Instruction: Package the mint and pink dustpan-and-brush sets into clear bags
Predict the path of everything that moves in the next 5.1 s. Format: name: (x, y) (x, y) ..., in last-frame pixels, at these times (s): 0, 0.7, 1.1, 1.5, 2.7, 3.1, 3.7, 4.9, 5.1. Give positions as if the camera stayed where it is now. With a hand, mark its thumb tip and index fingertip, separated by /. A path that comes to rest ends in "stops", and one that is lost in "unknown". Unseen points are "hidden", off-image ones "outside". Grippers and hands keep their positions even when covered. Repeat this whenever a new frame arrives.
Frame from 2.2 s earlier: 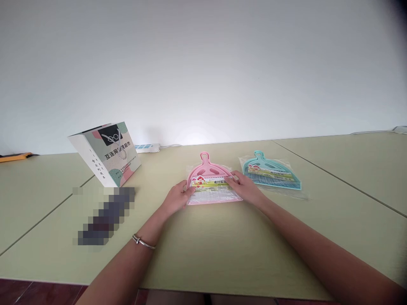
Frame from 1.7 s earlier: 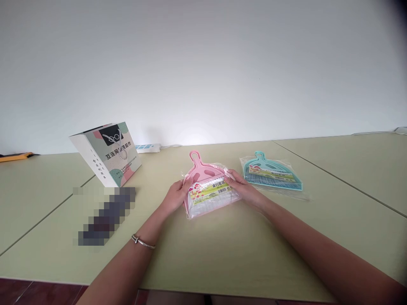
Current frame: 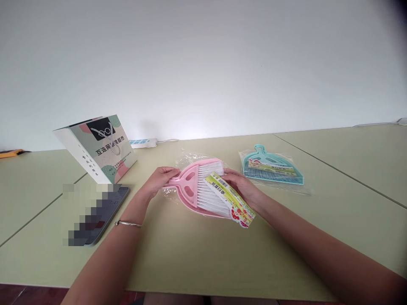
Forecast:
pink dustpan: (202, 188) (264, 127) (195, 174) (199, 184) (165, 163) (174, 167) (171, 164) hidden hidden
pink brush with white bristles: (200, 186) (262, 129) hidden hidden (209, 173) (213, 182) (219, 186) stops
mint dustpan: (270, 166) (270, 166) (270, 166) (270, 166) (270, 166) (270, 166) (270, 164) (192, 179) (188, 177)
mint brush with blue bristles: (269, 165) (269, 165) (269, 165) (269, 165) (269, 165) (269, 165) (270, 163) (191, 177) (187, 175)
colorful paper label: (230, 199) (274, 194) stops
colorful paper label: (272, 168) (272, 168) (272, 168) (272, 168) (272, 168) (272, 168) (271, 166) (197, 185) (193, 179)
clear plastic bag: (188, 175) (149, 173) stops
clear plastic bag: (273, 169) (273, 169) (273, 169) (273, 169) (273, 169) (273, 169) (273, 168) (194, 184) (191, 181)
left hand: (182, 169)/(183, 175) (159, 161)/(149, 149) (172, 157)/(177, 149) (188, 169)/(189, 157) (167, 165)/(156, 159) (170, 171)/(169, 170) (166, 186)/(175, 170) unknown
right hand: (219, 177)/(218, 173) (275, 146)/(285, 146) (218, 173)/(217, 170) (214, 175)/(214, 166) (214, 179)/(206, 181) (212, 185)/(203, 186) (289, 160)/(304, 162) (226, 166)/(228, 169) (212, 175)/(215, 181)

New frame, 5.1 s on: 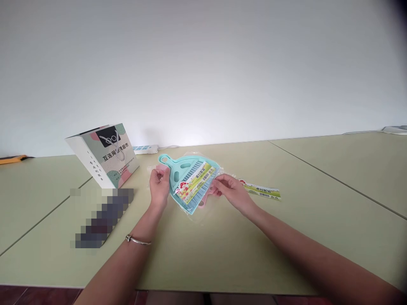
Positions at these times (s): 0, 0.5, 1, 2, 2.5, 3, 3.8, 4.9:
mint dustpan: (191, 180) (197, 187) (251, 145) (211, 191) (166, 161) (171, 170) (198, 203) (192, 205)
mint brush with blue bristles: (189, 178) (196, 185) (253, 145) (211, 189) (232, 164) (214, 181) (225, 176) (252, 147)
colorful paper label: (195, 182) (201, 187) (250, 185) stops
clear plastic bag: (193, 184) (194, 183) (183, 180) (151, 174) stops
right hand: (212, 179)/(215, 184) (210, 185)/(208, 181) (267, 160)/(272, 163) (211, 192)/(208, 181) (230, 171)/(227, 166) (219, 185)/(207, 186) unknown

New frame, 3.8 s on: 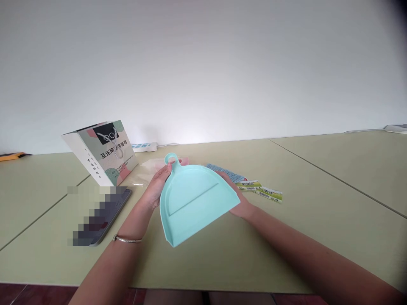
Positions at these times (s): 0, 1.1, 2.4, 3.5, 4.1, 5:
mint dustpan: (196, 202) (192, 203) (189, 208) (202, 215) (205, 199) (199, 194)
mint brush with blue bristles: (224, 174) (253, 145) (205, 199) (201, 210) (203, 195) (198, 189)
colorful paper label: (249, 185) (249, 185) (249, 185) (249, 185) (234, 183) (225, 173)
left hand: (172, 161)/(181, 162) (176, 166)/(181, 170) (185, 173)/(188, 174) (198, 180)/(200, 183) (197, 190)/(199, 179) (193, 179)/(189, 171)

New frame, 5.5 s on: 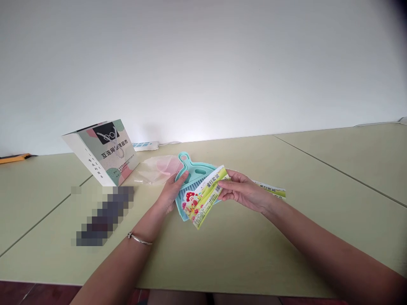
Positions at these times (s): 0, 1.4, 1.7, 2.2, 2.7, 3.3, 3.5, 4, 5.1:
mint dustpan: (194, 185) (209, 184) (207, 187) (212, 175) (213, 176) (209, 182) (205, 186) (212, 168) (216, 165)
mint brush with blue bristles: (193, 182) (207, 182) (205, 184) (211, 174) (213, 176) (208, 181) (204, 185) (210, 167) (214, 164)
colorful paper label: (206, 196) (209, 185) (208, 188) (211, 177) (207, 189) (204, 197) (204, 202) (209, 185) (214, 175)
clear plastic bag: (155, 169) (151, 168) (165, 165) (195, 154) (190, 160) (187, 162) (182, 164) (207, 160) (213, 163)
left hand: (189, 171)/(191, 174) (174, 177)/(168, 182) (179, 175)/(170, 163) (191, 182)/(197, 166) (203, 189)/(208, 169) (186, 180)/(190, 164) (186, 176)/(189, 176) (200, 184)/(204, 186) (207, 184)/(205, 173)
right hand: (217, 184)/(213, 179) (214, 183)/(212, 175) (213, 183)/(209, 177) (216, 177)/(215, 171) (211, 185)/(208, 176) (209, 191)/(205, 181) (208, 196)/(203, 185) (213, 183)/(213, 174) (219, 174)/(221, 165)

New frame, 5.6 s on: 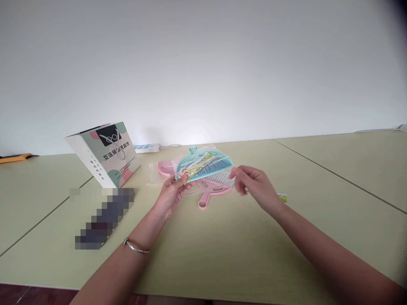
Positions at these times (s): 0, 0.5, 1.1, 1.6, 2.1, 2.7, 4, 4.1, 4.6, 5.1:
pink dustpan: (169, 167) (169, 167) (169, 167) (169, 167) (169, 167) (169, 167) (174, 166) (176, 165) (182, 149) (172, 188)
pink brush with white bristles: (212, 186) (212, 186) (212, 186) (212, 186) (212, 183) (200, 178) (220, 184) (219, 185) (223, 177) (230, 175)
mint dustpan: (203, 165) (209, 168) (205, 170) (238, 156) (251, 161) (270, 168) stops
mint brush with blue bristles: (203, 165) (209, 168) (204, 169) (238, 155) (251, 160) (269, 168) stops
colorful paper label: (198, 166) (205, 169) (202, 170) (235, 158) (247, 162) (265, 168) stops
clear plastic bag: (204, 168) (208, 166) (205, 170) (238, 157) (252, 163) (271, 170) stops
left hand: (188, 176)/(189, 173) (191, 174)/(194, 172) (189, 175)/(187, 179) (205, 188)/(205, 175) (210, 207)/(205, 204) (180, 171)/(178, 170) (180, 181)/(178, 180) (177, 176)/(175, 177) (158, 161)/(151, 161) (146, 158)/(151, 158)
right hand: (230, 171)/(228, 178) (228, 180)/(221, 177) (229, 175)/(240, 153) (251, 160)/(254, 159) unknown

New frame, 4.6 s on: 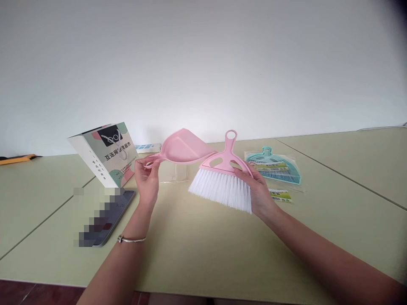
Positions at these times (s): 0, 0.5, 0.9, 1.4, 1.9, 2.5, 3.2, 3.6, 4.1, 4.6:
pink dustpan: (183, 148) (173, 187) (191, 211) (195, 206) (203, 216) (213, 213) (212, 214) (210, 216) (210, 220) (209, 215)
pink brush with white bristles: (224, 175) (230, 173) (219, 192) (212, 198) (208, 211) (214, 208) (211, 210) (209, 211) (208, 215) (207, 211)
left hand: (159, 160)/(152, 161) (147, 157)/(152, 158) (179, 167)/(187, 169) (189, 171)/(198, 177) (195, 172)/(205, 180) (169, 175)/(157, 172) (180, 174)/(173, 167) (208, 184)/(203, 196) (207, 186)/(197, 199) (201, 184)/(205, 189)
right hand: (234, 168)/(232, 162) (241, 164)/(238, 159) (224, 175)/(222, 178) (216, 181)/(215, 187) (213, 188)/(218, 189) (215, 187)/(216, 182) (214, 188)/(214, 184) (213, 189)/(213, 190) (209, 194)/(213, 195) (255, 196)/(256, 183)

